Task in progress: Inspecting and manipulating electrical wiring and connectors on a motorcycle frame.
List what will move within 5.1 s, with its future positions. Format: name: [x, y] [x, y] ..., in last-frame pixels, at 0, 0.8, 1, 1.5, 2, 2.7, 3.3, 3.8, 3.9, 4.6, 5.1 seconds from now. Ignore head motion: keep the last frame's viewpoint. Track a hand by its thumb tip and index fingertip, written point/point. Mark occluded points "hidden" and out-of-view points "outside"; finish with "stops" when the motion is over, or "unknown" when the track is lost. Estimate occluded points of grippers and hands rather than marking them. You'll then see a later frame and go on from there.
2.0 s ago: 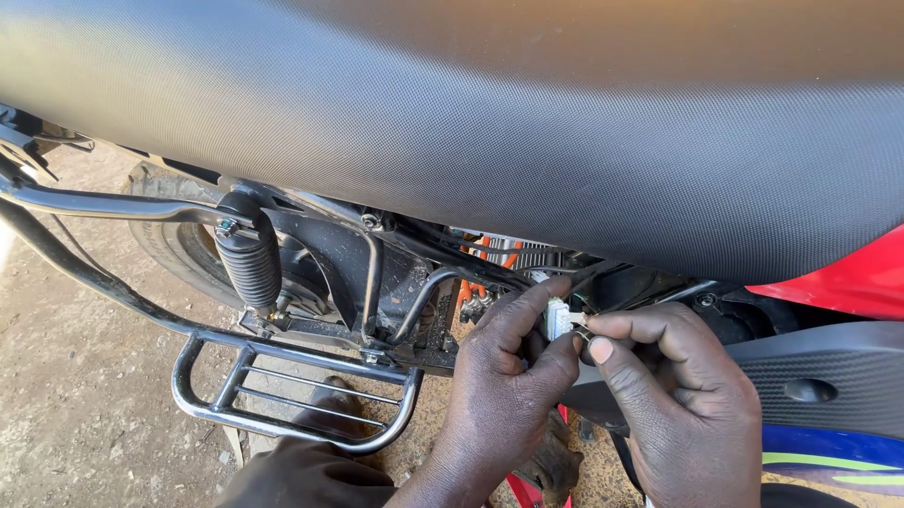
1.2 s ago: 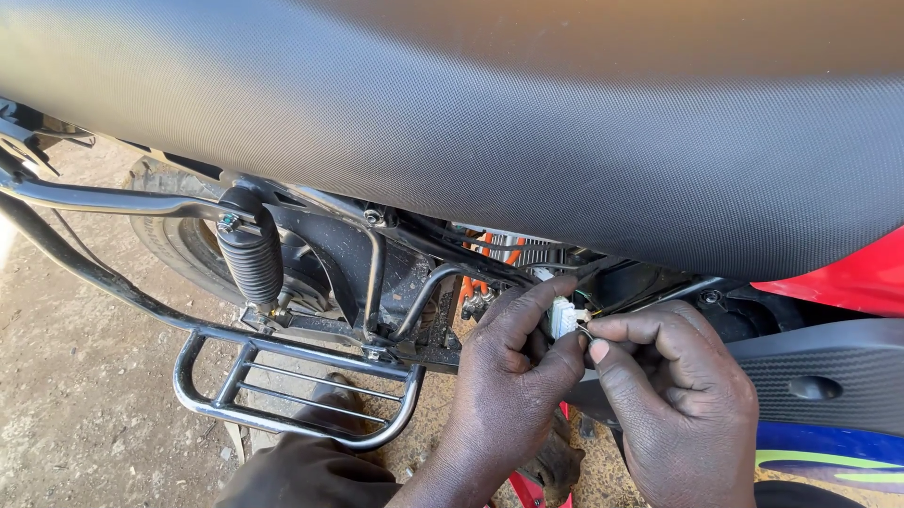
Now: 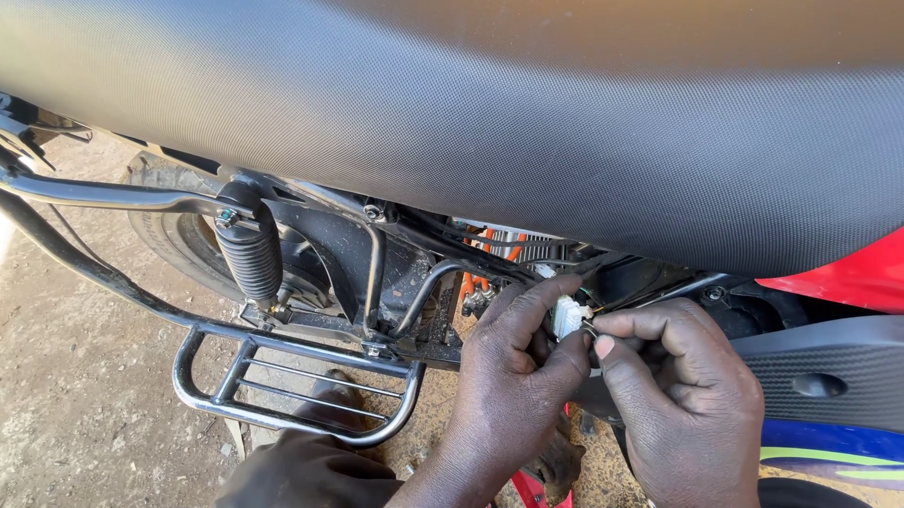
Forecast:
short U-shaped jumper wire: [592, 330] [592, 330] [592, 326] [591, 325] [589, 328] [608, 321] [588, 330] stops
right hand: [605, 339]/[601, 326] [600, 338]/[599, 321] [602, 331]/[608, 310] [599, 332]/[602, 320] [599, 334]/[599, 325] [600, 339]/[612, 293] [599, 335]/[604, 342] [599, 332]/[602, 337] [601, 333]/[602, 339] [602, 338]/[604, 344] [603, 340]/[605, 348]

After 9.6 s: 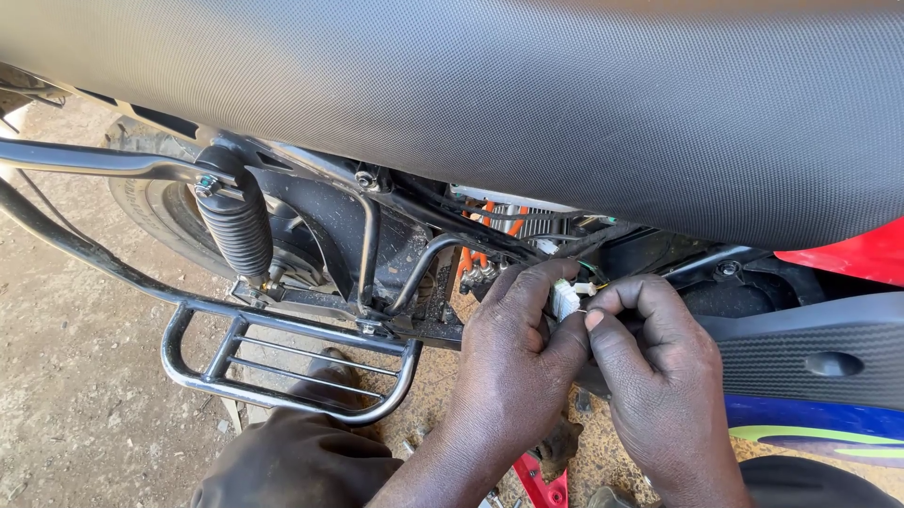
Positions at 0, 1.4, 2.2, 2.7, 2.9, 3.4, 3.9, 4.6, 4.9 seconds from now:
white multi-pin wiring connector: [565, 299] [548, 271] [572, 282] [580, 285] [566, 283] [544, 273] [549, 278] stops
short U-shaped jumper wire: hidden hidden [606, 281] [609, 292] [591, 289] [576, 278] [576, 280] [573, 288] [575, 288]
left hand: [574, 321]/[576, 266] [565, 293]/[555, 242] [590, 303]/[584, 237] [589, 309]/[597, 233] [576, 302]/[579, 237] [561, 282]/[564, 237] [564, 294]/[562, 239] stops
right hand: [599, 319]/[597, 319] [581, 283]/[577, 284] [621, 281]/[626, 264] [627, 288]/[625, 289] [607, 289]/[604, 287] [589, 287]/[592, 254] [586, 284]/[594, 272] [579, 289]/[587, 288] [583, 286]/[589, 287]

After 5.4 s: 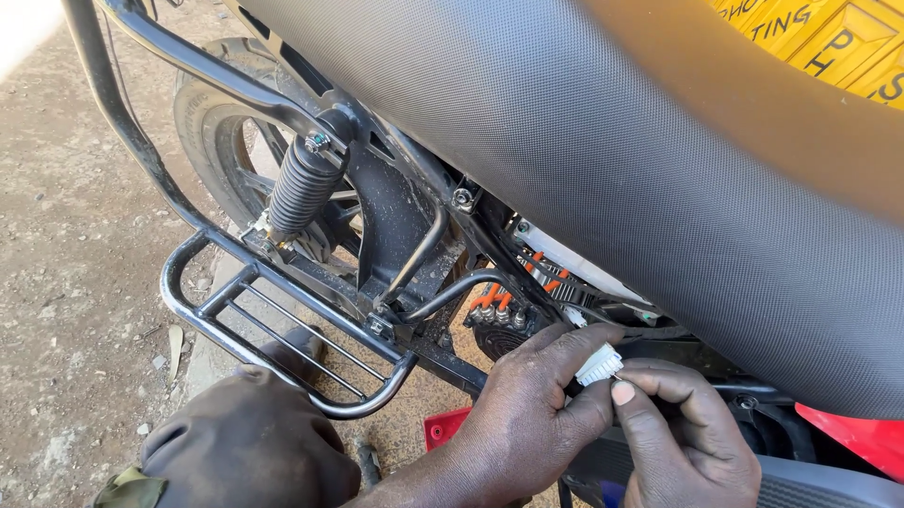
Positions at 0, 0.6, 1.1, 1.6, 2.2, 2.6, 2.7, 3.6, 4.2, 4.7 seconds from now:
short U-shaped jumper wire: [617, 378] [622, 377] [618, 376] [616, 378] [629, 374] [637, 372] [644, 377] [647, 380] [656, 374] [636, 361]
right hand: [621, 379]/[628, 376] [634, 377]/[645, 379] [624, 374]/[634, 376] [623, 379]/[632, 380] [631, 380]/[638, 363] [629, 375]/[632, 358] [628, 378]/[631, 357] [625, 379]/[637, 355] [631, 380]/[628, 375] [623, 372]/[614, 354]

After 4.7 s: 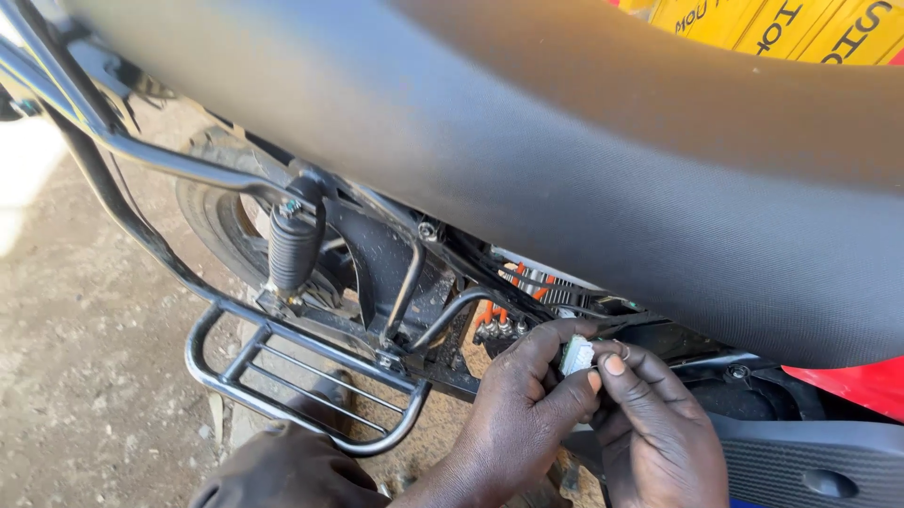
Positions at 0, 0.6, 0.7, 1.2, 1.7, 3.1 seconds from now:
white multi-pin wiring connector: [576, 356] [581, 345] [591, 355] [646, 367] [641, 343] [708, 362]
short U-shaped jumper wire: [623, 350] [652, 358] [657, 359] [686, 367] [690, 348] [768, 368]
left hand: [595, 379]/[603, 333] [597, 374]/[584, 298] [602, 389]/[590, 307] [542, 292]/[517, 266] [537, 259]/[512, 277] [507, 290]/[488, 282]
right hand: [611, 363]/[601, 347] [598, 355]/[574, 317] [605, 362]/[583, 322] [673, 363]/[637, 343] [674, 340]/[641, 323] [749, 354]/[702, 335]

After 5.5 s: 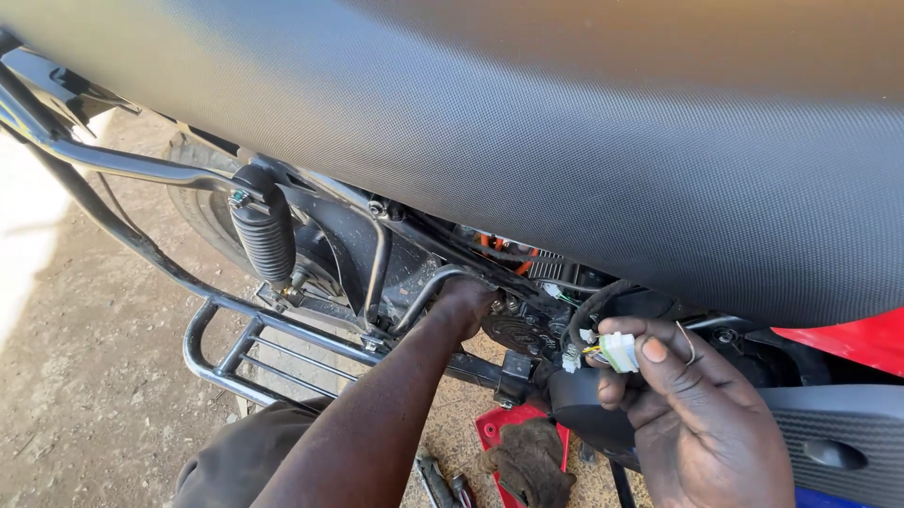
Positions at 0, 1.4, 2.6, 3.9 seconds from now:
white multi-pin wiring connector: [617, 351] [586, 348] [703, 370] [844, 371]
short U-shaped jumper wire: [689, 346] [656, 344] [790, 366] hidden
left hand: [509, 266]/[510, 271] [511, 283]/[499, 271] [512, 290]/[478, 280] [478, 340]/[464, 312]
right hand: [653, 343]/[612, 329] [619, 349]/[586, 326] [744, 354]/[723, 367] [864, 355]/[804, 350]

